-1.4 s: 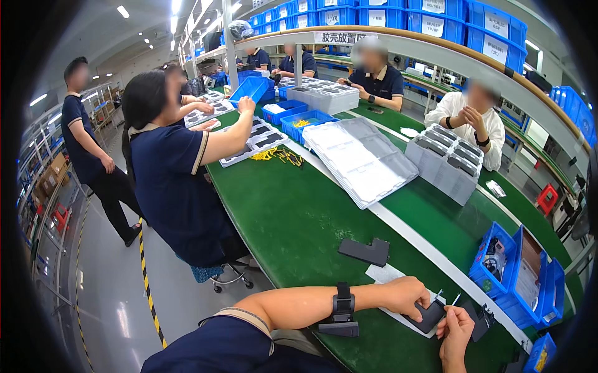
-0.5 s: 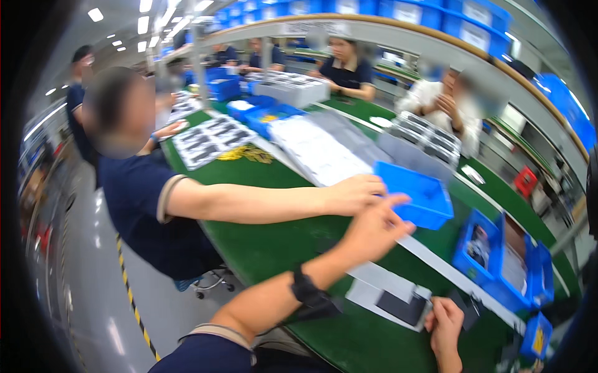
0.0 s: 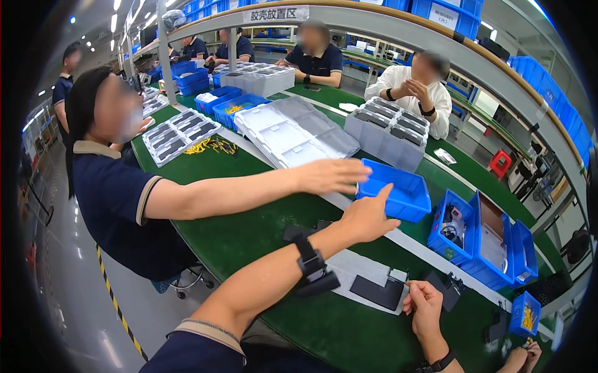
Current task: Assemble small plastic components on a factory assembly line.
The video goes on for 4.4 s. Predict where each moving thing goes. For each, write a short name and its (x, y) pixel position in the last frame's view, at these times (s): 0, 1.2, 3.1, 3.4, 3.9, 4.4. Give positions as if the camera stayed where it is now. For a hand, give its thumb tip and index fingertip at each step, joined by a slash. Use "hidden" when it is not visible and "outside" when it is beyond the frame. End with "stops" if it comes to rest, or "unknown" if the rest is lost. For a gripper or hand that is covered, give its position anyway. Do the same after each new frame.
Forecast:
left hand: (394, 227)/(386, 195) (381, 292)/(385, 281) (378, 299)/(383, 284) (378, 299)/(382, 285) (378, 301)/(382, 286) (375, 303)/(378, 283)

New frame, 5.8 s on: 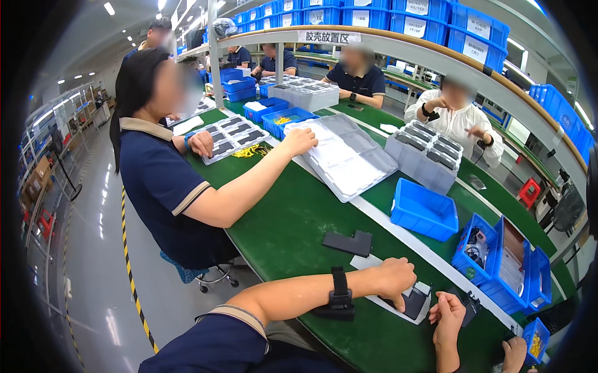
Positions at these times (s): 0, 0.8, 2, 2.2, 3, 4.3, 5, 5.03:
empty blue plastic bin: (424, 210) (424, 210) (424, 210) (424, 210) (424, 210) (424, 210) (452, 254) (452, 255)
black L-shaped plastic housing: (409, 302) (418, 294) (420, 301) (418, 301) (422, 300) (408, 295) stops
left hand: (397, 308)/(403, 287) (408, 298)/(410, 291) (424, 289)/(428, 289) (428, 290)/(426, 289) (422, 294)/(420, 290) (400, 223)/(409, 202) (414, 246)/(419, 238) (414, 247)/(419, 239)
right hand: (442, 294)/(436, 295) (441, 293)/(438, 296) (442, 305)/(440, 299) (444, 304)/(440, 298) (434, 301)/(436, 300) (426, 298)/(429, 292) (464, 303)/(487, 275) (464, 307)/(486, 280)

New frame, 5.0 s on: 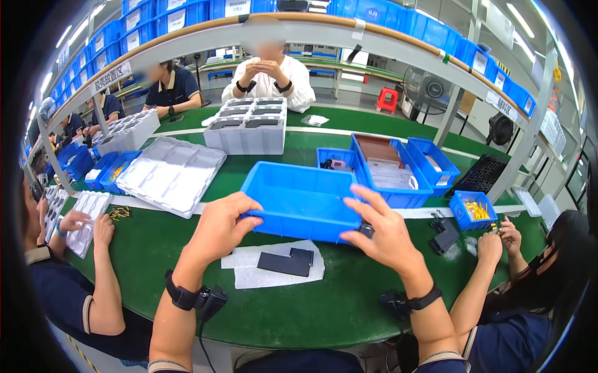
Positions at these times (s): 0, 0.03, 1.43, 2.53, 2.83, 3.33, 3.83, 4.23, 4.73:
empty blue plastic bin: (304, 202) (304, 203) (431, 11) (431, 10) (425, 10) (428, 12) (422, 11) stops
left hand: (256, 221)/(256, 211) (256, 221)/(256, 212) (276, 245)/(277, 229) (286, 253)/(288, 239) (279, 251)/(280, 240) stops
right hand: (348, 236)/(350, 200) (351, 240)/(352, 205) (432, 8)/outside (454, 33)/(454, 15) (461, 29)/outside (461, 21)/(453, 3) (445, 7)/(443, 2) (445, 6)/outside (455, 6)/outside

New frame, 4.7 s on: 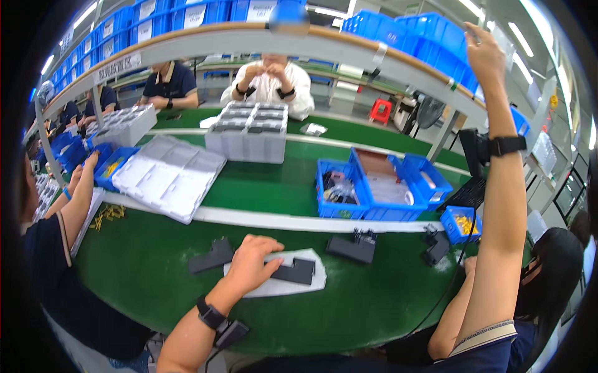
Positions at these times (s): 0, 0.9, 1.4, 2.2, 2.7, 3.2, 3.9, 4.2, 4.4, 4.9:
black L-shaped plastic housing: (292, 272) (300, 271) (302, 271) (300, 264) (303, 267) (305, 274) (302, 272) (306, 271) (307, 272) (301, 270)
left hand: (280, 261)/(279, 248) (298, 285)/(286, 268) (311, 270)/(309, 261) (310, 265)/(306, 261) (308, 265)/(302, 255) (307, 265)/(304, 262) (305, 268)/(304, 266) (304, 270)/(306, 264) (304, 271)/(307, 263) (304, 274)/(298, 267)
right hand: (465, 34)/(465, 24) (319, 265)/(317, 257) (318, 267)/(316, 265) (318, 267)/(314, 259) (321, 266)/(319, 260) (320, 262)/(319, 261) (312, 266)/(314, 266) stops

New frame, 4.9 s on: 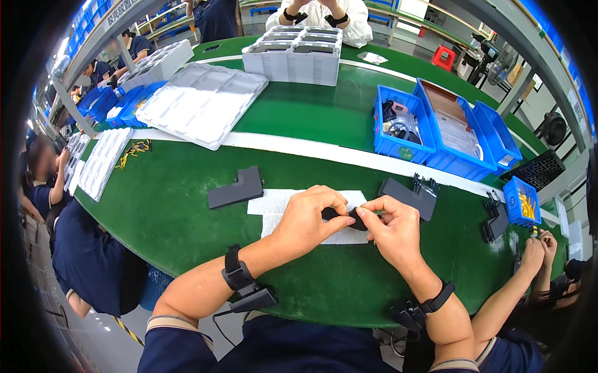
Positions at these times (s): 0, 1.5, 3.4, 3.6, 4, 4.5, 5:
black L-shaped plastic housing: (345, 217) (330, 208) (237, 188) stops
black L-shaped plastic housing: (410, 198) (410, 198) (410, 198) (408, 199) (396, 195) (389, 194) (351, 213)
left hand: (348, 223)/(342, 212) (343, 209)/(344, 189) (379, 210)/(390, 176) (390, 208)/(405, 178) (371, 205)/(389, 175) (364, 209)/(373, 176) (350, 210)/(349, 193)
right hand: (361, 211)/(363, 211) (348, 212)/(353, 193) (410, 183)/(412, 179) (434, 171)/(433, 166) (429, 172)/(429, 168) (429, 173)/(435, 167) (367, 210)/(368, 195)

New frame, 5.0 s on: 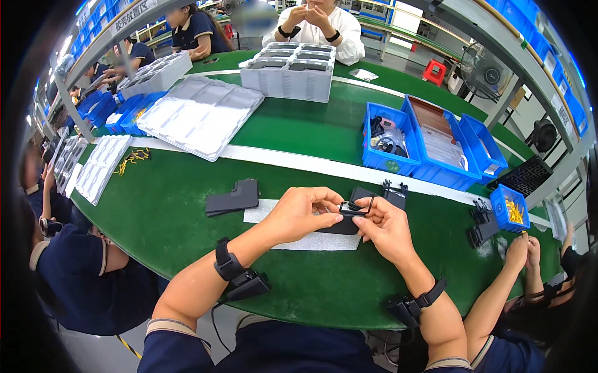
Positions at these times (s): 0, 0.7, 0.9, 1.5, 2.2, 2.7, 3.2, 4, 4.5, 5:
left hand: (340, 219)/(339, 203) (341, 209)/(345, 210) (345, 210)/(343, 211) (347, 215)/(344, 209) (342, 216)/(338, 211) (337, 217)/(334, 205) (341, 225)/(335, 222) (344, 235)/(346, 220) (341, 229)/(337, 219) (341, 233)/(338, 221)
right hand: (356, 219)/(357, 205) (372, 222)/(362, 210) (372, 219)/(365, 210) (365, 218)/(364, 214) (351, 222)/(351, 212) (353, 223)/(354, 214) (352, 221)/(353, 218) (353, 220)/(355, 221) stops

